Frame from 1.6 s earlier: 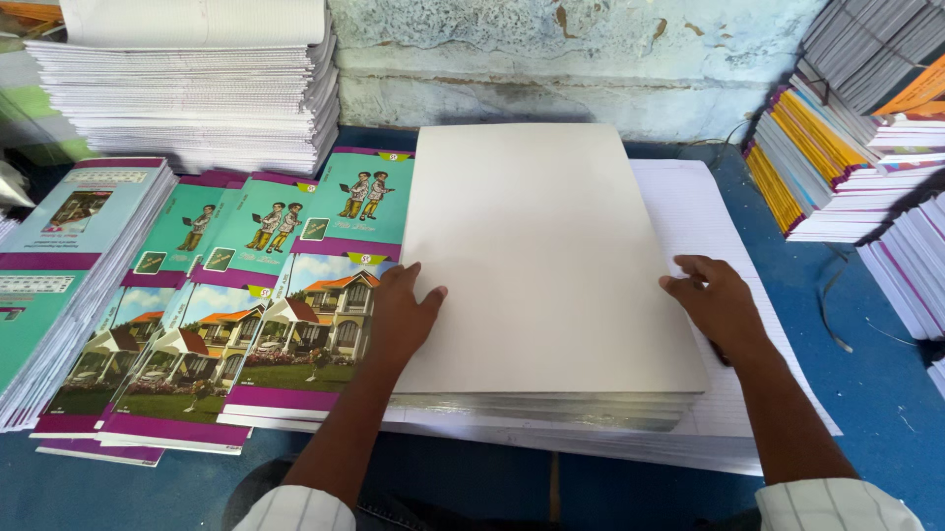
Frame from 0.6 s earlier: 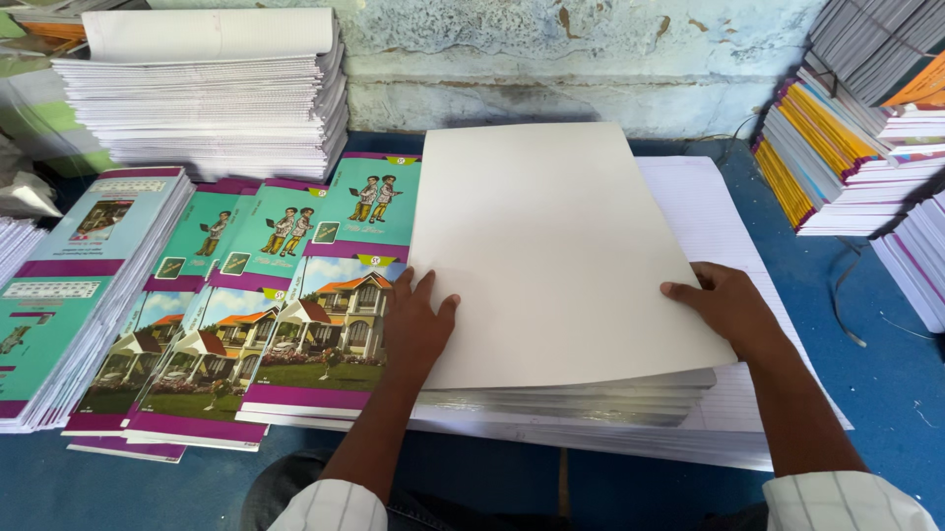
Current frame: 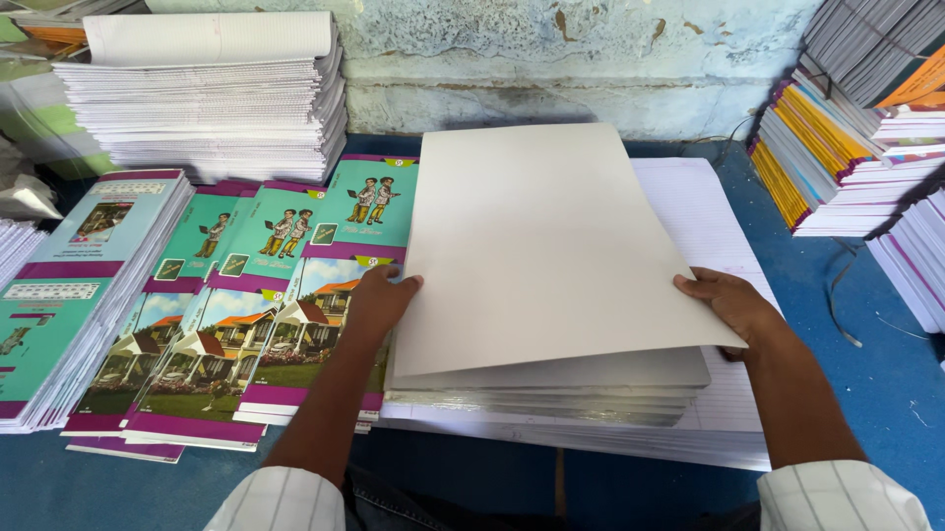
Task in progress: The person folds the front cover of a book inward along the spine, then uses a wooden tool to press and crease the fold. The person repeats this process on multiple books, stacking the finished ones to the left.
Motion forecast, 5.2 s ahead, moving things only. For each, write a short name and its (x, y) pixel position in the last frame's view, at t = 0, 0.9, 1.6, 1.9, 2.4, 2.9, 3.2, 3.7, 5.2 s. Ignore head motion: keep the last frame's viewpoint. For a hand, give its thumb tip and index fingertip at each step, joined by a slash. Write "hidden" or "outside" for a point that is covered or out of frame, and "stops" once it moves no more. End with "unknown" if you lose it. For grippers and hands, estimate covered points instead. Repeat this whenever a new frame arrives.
printed teal and purple book cover sheet with white inside: (546, 240) (577, 248) (612, 252) (609, 253) (607, 257) (600, 259) (598, 260) (593, 254) (545, 226)
left hand: (420, 276)/(394, 267) (451, 297)/(429, 274) (483, 301)/(460, 287) (485, 302)/(463, 300) (487, 301)/(475, 273) (484, 301)/(496, 284) (486, 302)/(498, 282) (502, 277)/(496, 282) (495, 244)/(495, 260)
right hand: (675, 281)/(681, 280) (714, 281)/(714, 269) (772, 246)/(759, 238) (759, 230)/(736, 225) (732, 218)/(709, 200) (701, 219)/(686, 197) (667, 236)/(663, 192) (594, 256)/(606, 216) (530, 262)/(526, 244)

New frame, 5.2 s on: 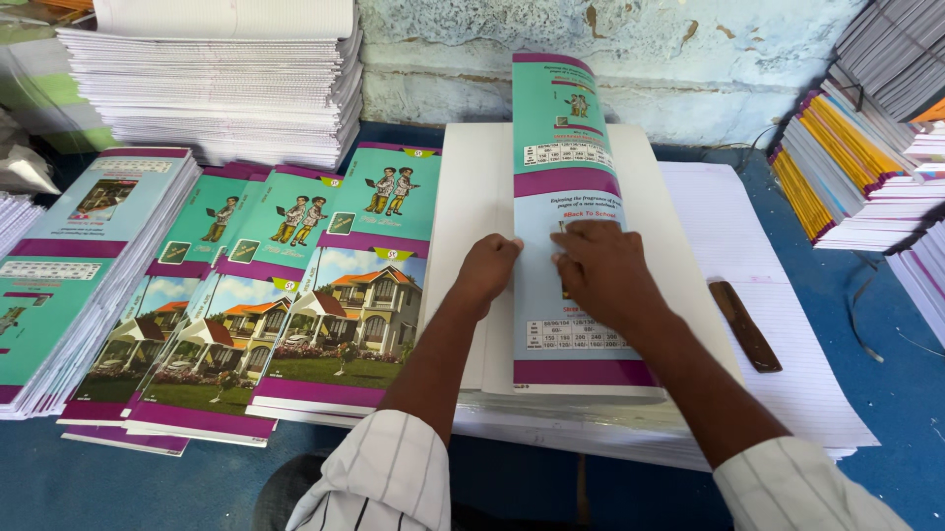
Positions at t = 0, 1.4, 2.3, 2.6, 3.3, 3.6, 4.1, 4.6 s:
printed teal and purple book cover sheet with white inside: (573, 224) (560, 231) stops
left hand: (520, 241)/(518, 257) (512, 273)/(484, 261) (499, 270)/(484, 264) (491, 265)/(484, 262) (504, 263)/(504, 252) (521, 271)/(512, 245) (518, 264)/(516, 238) (517, 265)/(527, 226)
right hand: (561, 262)/(556, 242) (549, 257)/(571, 212) (541, 262)/(562, 213) (539, 263)/(559, 213) (541, 265)/(559, 219) (541, 266)/(559, 219) (546, 256)/(559, 217) (557, 223)/(573, 180)

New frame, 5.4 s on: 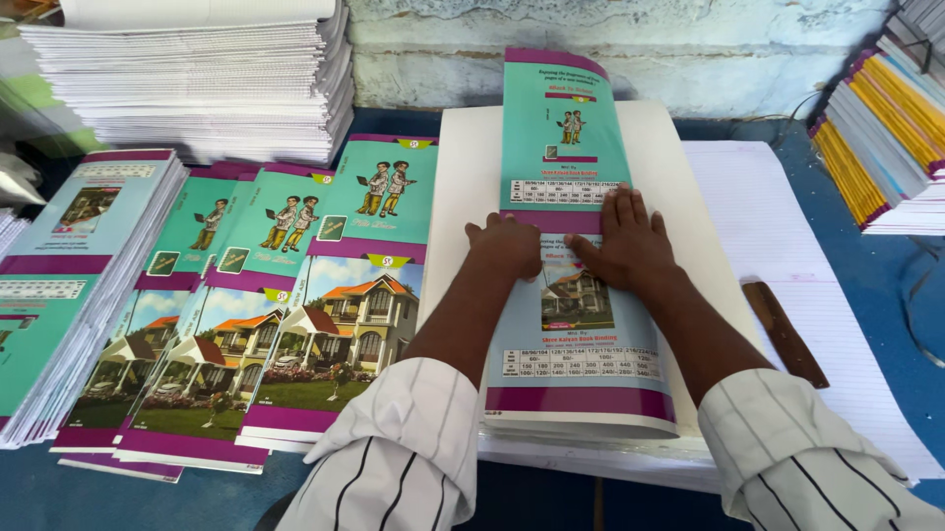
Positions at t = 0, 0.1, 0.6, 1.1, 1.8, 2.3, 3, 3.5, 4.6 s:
left hand: (528, 276)/(531, 245) (529, 276)/(533, 244) (559, 318)/(528, 234) (559, 318)/(528, 232) (564, 321)/(526, 242) (561, 321)/(524, 242) (567, 329)/(522, 247) (570, 337)/(523, 248) (570, 336)/(522, 245)
right hand: (572, 240)/(613, 192) (573, 241)/(616, 192) (572, 243)/(616, 196) (580, 267)/(617, 221) (585, 295)/(631, 255) (585, 304)/(630, 259) (618, 294)/(628, 283) (680, 280)/(682, 263) (773, 326)/(787, 314)

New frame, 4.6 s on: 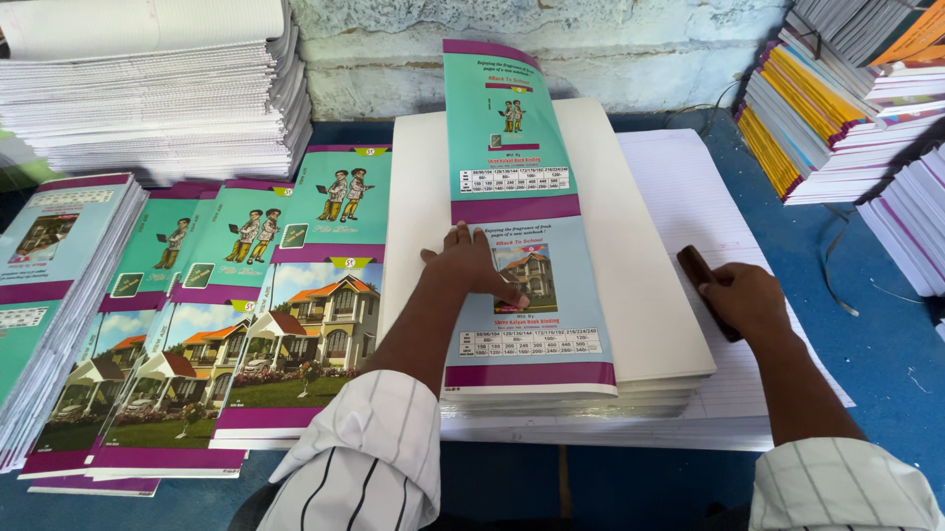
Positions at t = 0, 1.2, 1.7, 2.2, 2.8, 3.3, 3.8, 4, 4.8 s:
flat dark brown wooden creasing tool: (710, 292) (584, 211) (586, 219) (593, 246) (598, 279) (606, 317) (605, 325) (607, 336) (613, 355)
left hand: (522, 311)/(473, 233) (524, 310)/(473, 232) (524, 311)/(474, 233) (526, 312)/(475, 232) (526, 312)/(477, 233) (527, 314)/(481, 235) (530, 309)/(488, 246) stops
right hand: (703, 288)/(715, 277) (586, 221)/(575, 192) (588, 228)/(578, 202) (597, 252)/(581, 225) (604, 289)/(583, 262) (617, 326)/(590, 300) (615, 334)/(589, 306) (616, 345)/(589, 317) (624, 363)/(592, 336)

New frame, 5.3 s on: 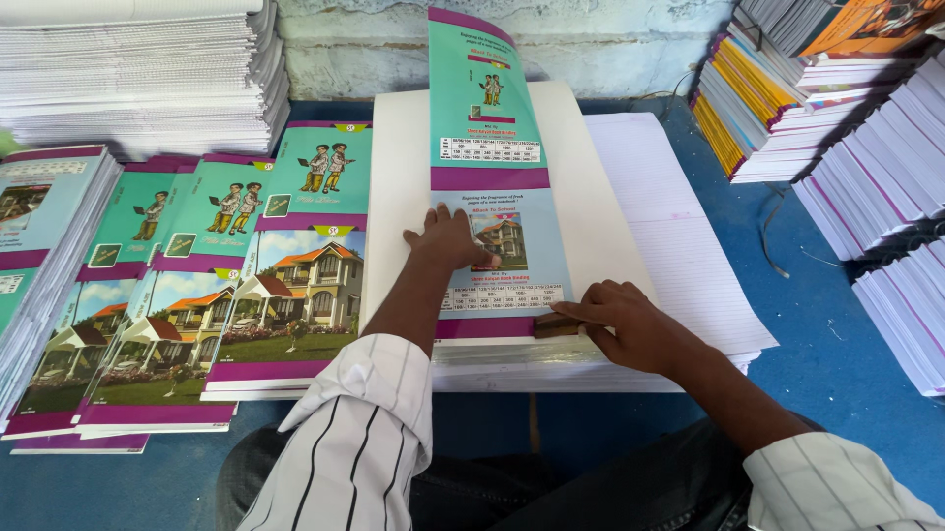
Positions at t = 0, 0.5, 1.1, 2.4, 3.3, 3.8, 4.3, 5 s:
printed teal and purple book cover sheet with white inside: (493, 184) (493, 184) (492, 188) (496, 205) stops
flat dark brown wooden creasing tool: (574, 323) (570, 310) (555, 259) (551, 224) (548, 204) (545, 180) (541, 167) (540, 164)
left hand: (497, 269)/(461, 217) (500, 271)/(481, 217) (498, 280)/(480, 223) (505, 269)/(481, 239) (499, 271)/(485, 228) (499, 269)/(484, 226) (496, 271)/(484, 224) (497, 273)/(490, 207)
right hand: (589, 329)/(553, 305) (583, 317)/(555, 290) (562, 265)/(544, 240) (554, 232)/(549, 207) (560, 214)/(543, 191) (554, 187)/(540, 167) (550, 174)/(538, 152) (550, 174)/(537, 150)

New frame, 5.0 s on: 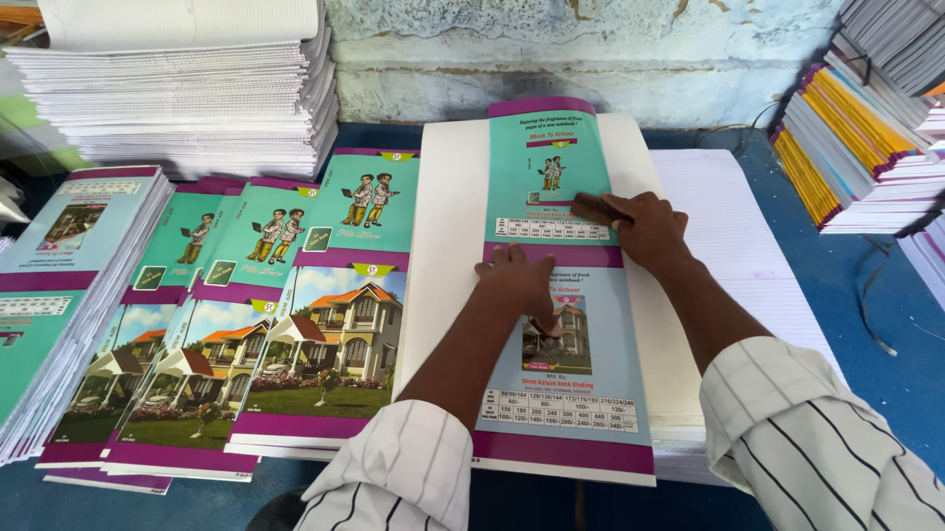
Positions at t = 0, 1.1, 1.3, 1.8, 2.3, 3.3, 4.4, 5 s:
printed teal and purple book cover sheet with white inside: (555, 263) (559, 281) (558, 281) (556, 283) (556, 278) stops
flat dark brown wooden creasing tool: (608, 214) (616, 256) (617, 252) (615, 229) (612, 209) (615, 176) (616, 153) (617, 174)
left hand: (554, 339)/(549, 260) (554, 362)/(550, 278) (553, 362)/(551, 280) (553, 360)/(547, 282) (554, 357)/(548, 280) stops
right hand: (619, 226)/(606, 198) (627, 266)/(612, 239) (627, 263)/(615, 236) (626, 240)/(614, 213) (621, 219)/(611, 193) (619, 189)/(617, 165) (616, 166)/(626, 143) (619, 189)/(625, 161)

